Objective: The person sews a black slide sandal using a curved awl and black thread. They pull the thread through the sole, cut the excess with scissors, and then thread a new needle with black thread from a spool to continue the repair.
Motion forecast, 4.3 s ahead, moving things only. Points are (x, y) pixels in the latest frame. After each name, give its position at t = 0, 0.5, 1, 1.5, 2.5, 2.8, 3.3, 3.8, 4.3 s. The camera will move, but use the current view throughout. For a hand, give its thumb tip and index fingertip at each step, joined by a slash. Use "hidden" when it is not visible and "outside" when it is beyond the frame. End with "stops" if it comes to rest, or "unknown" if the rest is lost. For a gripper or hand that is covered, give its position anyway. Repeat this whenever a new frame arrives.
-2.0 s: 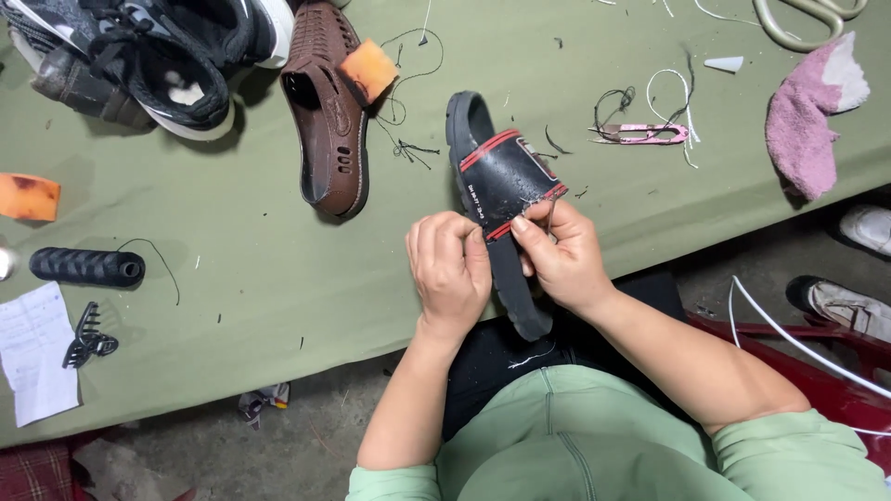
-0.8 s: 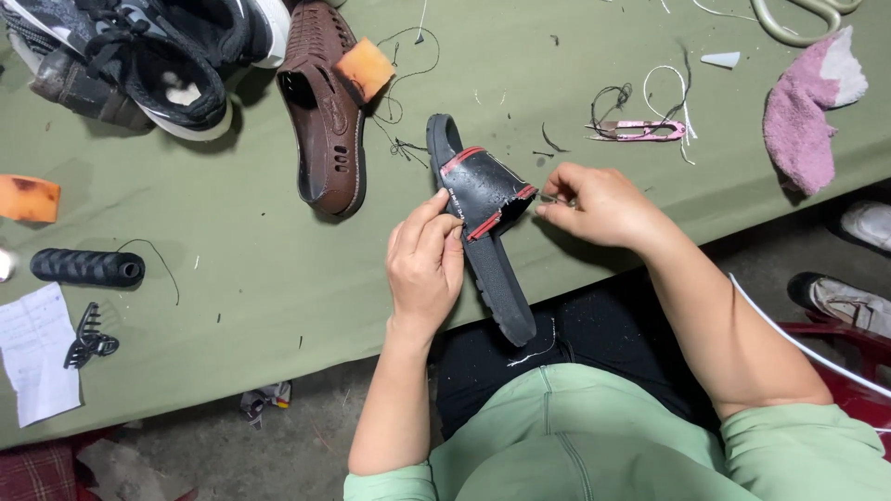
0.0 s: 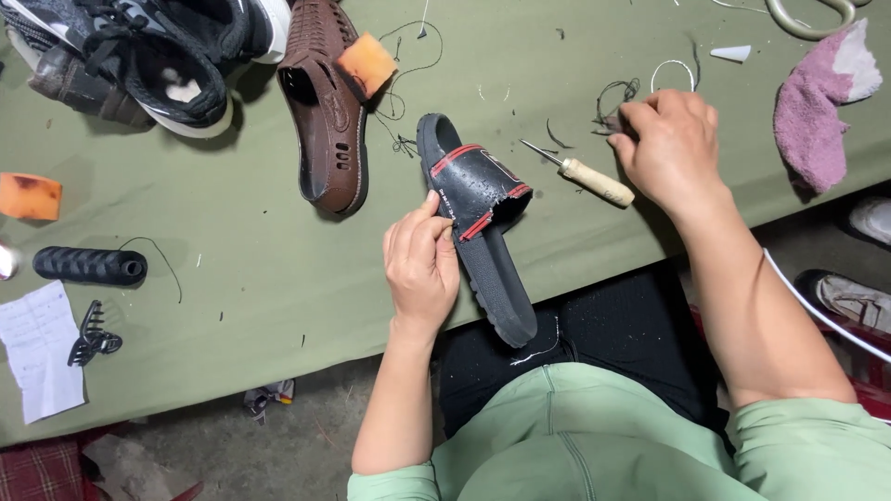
black slide sandal with red trim: (477, 223) (477, 223) (472, 222) (472, 221) (470, 215) (469, 215) (467, 215) (462, 215) (503, 204)
pink thread snips: (626, 128) (558, 164) (477, 222) (476, 224) (470, 225) (471, 228) (471, 227) (468, 231) (525, 262)
left hand: (441, 230)/(447, 225) (449, 230)/(451, 229) (449, 227)/(449, 229) (449, 229)/(450, 230) (450, 232)/(452, 235) (454, 233)/(454, 236) (454, 232)/(455, 238) (446, 234)/(448, 239) (461, 235)/(465, 241)
right hand: (617, 139)/(625, 118) (556, 180)/(563, 133) (490, 229)/(506, 210) (492, 228)/(501, 211) (482, 229)/(503, 216) (484, 230)/(500, 216) (483, 226)/(499, 209) (480, 225)/(489, 205) (511, 293)/(531, 234)

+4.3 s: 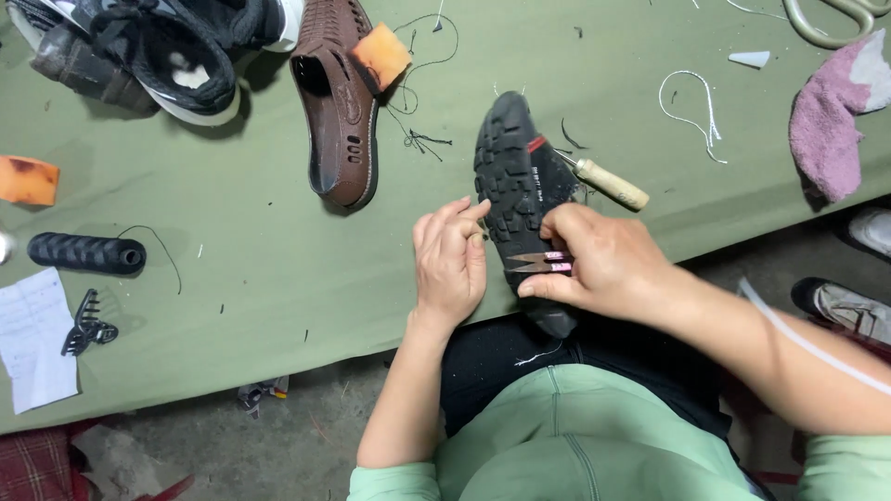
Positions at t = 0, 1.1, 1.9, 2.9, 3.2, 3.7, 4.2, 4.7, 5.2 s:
black slide sandal with red trim: (519, 202) (509, 217) (500, 224) (485, 247) (483, 237) (480, 210) stops
pink thread snips: (544, 262) (532, 309) (537, 308) (542, 232) (734, 73) (667, 108) (524, 236) (506, 238) (506, 238)
tangled scrap of black thread: hidden hidden hidden (527, 222) (674, 73) (651, 79) hidden hidden hidden
left hand: (477, 232)/(480, 238) (472, 252)/(477, 253) (428, 256)/(376, 214) (453, 259)/(388, 184) (428, 250)/(369, 192) (443, 241)/(369, 210) (434, 222)/(377, 215) (450, 217)/(377, 212) (451, 219)/(378, 215)
right hand: (524, 292)/(545, 233) (511, 297)/(526, 282) (510, 298)/(523, 285) (545, 229)/(541, 226) (712, 56)/(717, 59) (660, 119)/(666, 95) (526, 215)/(519, 215) (502, 224)/(507, 218) (503, 227)/(508, 221)

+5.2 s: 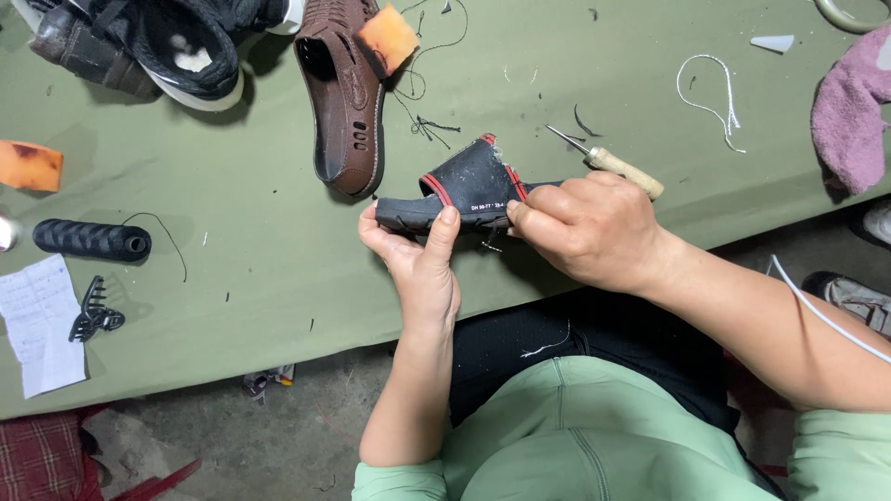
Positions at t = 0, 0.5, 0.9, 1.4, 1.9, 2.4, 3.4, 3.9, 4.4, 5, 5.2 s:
black slide sandal with red trim: (487, 192) (484, 204) (497, 228) (504, 233) (451, 274) (466, 189) (507, 199) stops
pink thread snips: (517, 228) (670, 99) (680, 105) (714, 122) stops
spool of black thread: (92, 239) (92, 239) (92, 239) (92, 239) (92, 239) (92, 239) (91, 241) (54, 225) (390, 186) (458, 220) (455, 223)
left hand: (461, 208)/(386, 203) (431, 229)/(369, 201) (420, 262)/(358, 188) (437, 277)/(371, 194) (439, 284)/(370, 185) (138, 247)/(124, 245) (104, 218)/(105, 223) (68, 251)/(28, 234) (383, 264)/(342, 162) (441, 283)/(403, 170) (445, 293)/(400, 173)
right hand: (515, 216)/(520, 211) (663, 108)/(680, 88) (645, 141)/(651, 124) (561, 283)/(562, 243) (538, 328)/(509, 251) (507, 254)/(530, 192) (659, 259)/(671, 230) (679, 214)/(688, 193) (517, 258)/(501, 227) (528, 223)/(506, 192) (519, 261)/(504, 239)

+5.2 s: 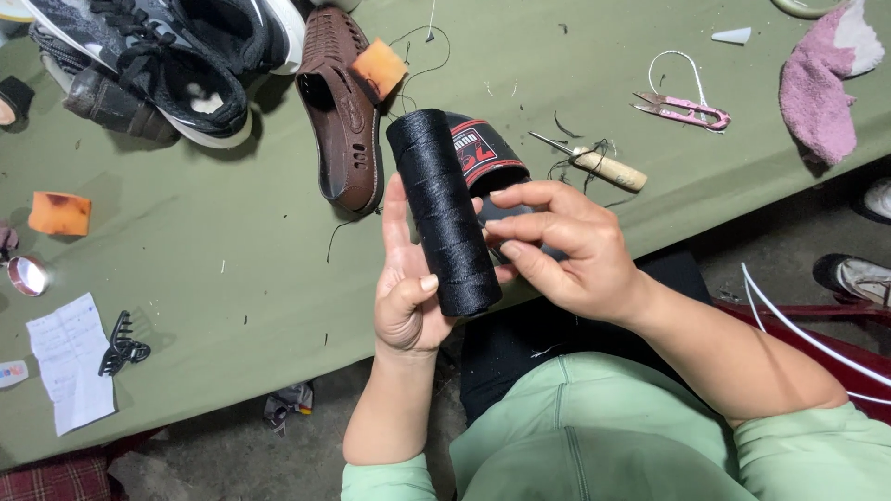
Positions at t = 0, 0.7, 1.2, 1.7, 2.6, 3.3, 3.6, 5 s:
pink thread snips: (685, 111) (685, 111) (685, 111) (685, 111) (685, 111) (659, 102) (690, 101) (439, 244)
spool of black thread: (444, 213) (437, 300) (438, 300) (438, 301) (375, 284) (353, 259) (340, 266) (368, 300)
long strand of black thread: hidden hidden hidden hidden (604, 125) (574, 37) stops
left hand: (443, 281)/(395, 179) (384, 346)/(479, 307) (388, 336)/(480, 303) (386, 331)/(487, 330) (382, 320)/(398, 268) (367, 293)/(394, 247) (358, 300)/(384, 245) (374, 346)/(403, 253)
right hand: (506, 244)/(490, 225) (484, 262)/(437, 238) (474, 276)/(442, 268) (475, 273)/(445, 230) outside/(772, 14) (655, 109)/(669, 82) (700, 100)/(700, 100) (431, 249)/(431, 237)

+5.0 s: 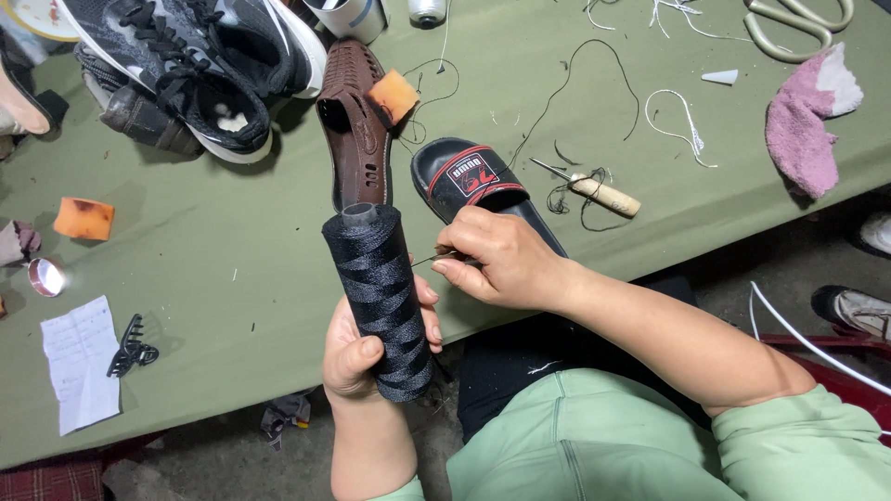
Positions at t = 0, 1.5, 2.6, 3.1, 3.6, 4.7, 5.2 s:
pink thread snips: (445, 256) (571, 182) (546, 299) (558, 315) (564, 277) hidden (672, 127)
spool of black thread: (380, 302) (144, 282) (145, 295) stops
long strand of black thread: (568, 72) (561, 82) (567, 101) (568, 98) (566, 82) (561, 79) (559, 87)
left hand: (382, 349)/(411, 264) (164, 297)/(139, 276) (529, 269)/(555, 272) (551, 253)/(554, 250) (554, 212)/(562, 219) (520, 190)/(533, 193) (515, 197)/(528, 199)
right hand: (438, 261)/(438, 251) (567, 189)/(581, 204) (537, 302)/(548, 297) (542, 312)/(554, 298) (541, 262)/(552, 255) (619, 132)/(621, 112) (547, 133)/(531, 132)

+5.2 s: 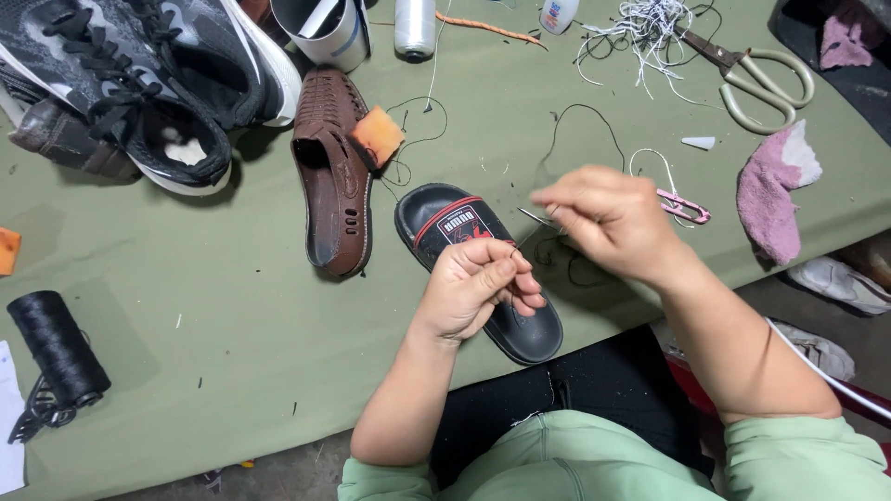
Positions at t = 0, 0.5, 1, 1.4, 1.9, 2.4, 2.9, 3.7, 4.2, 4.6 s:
long strand of black thread: (554, 146) (577, 145) (547, 155) (533, 138) stops
left hand: (514, 264)/(526, 266) (502, 255)/(515, 255) (490, 248)/(502, 251) (497, 255)/(508, 255) (491, 259)/(493, 252) (484, 253)/(485, 249) (491, 258)/(492, 254) (499, 272)/(493, 267) (493, 258)/(489, 252) (472, 257)/(473, 252)
right hand: (551, 204)/(535, 202) (630, 54)/(621, 47) (663, 43)/(646, 11) (508, 254)/(505, 273) (501, 261)/(504, 263) (503, 256)/(508, 250) (508, 255)/(519, 247) (514, 244)/(510, 250) (512, 248)/(512, 258) (511, 252)/(509, 248)

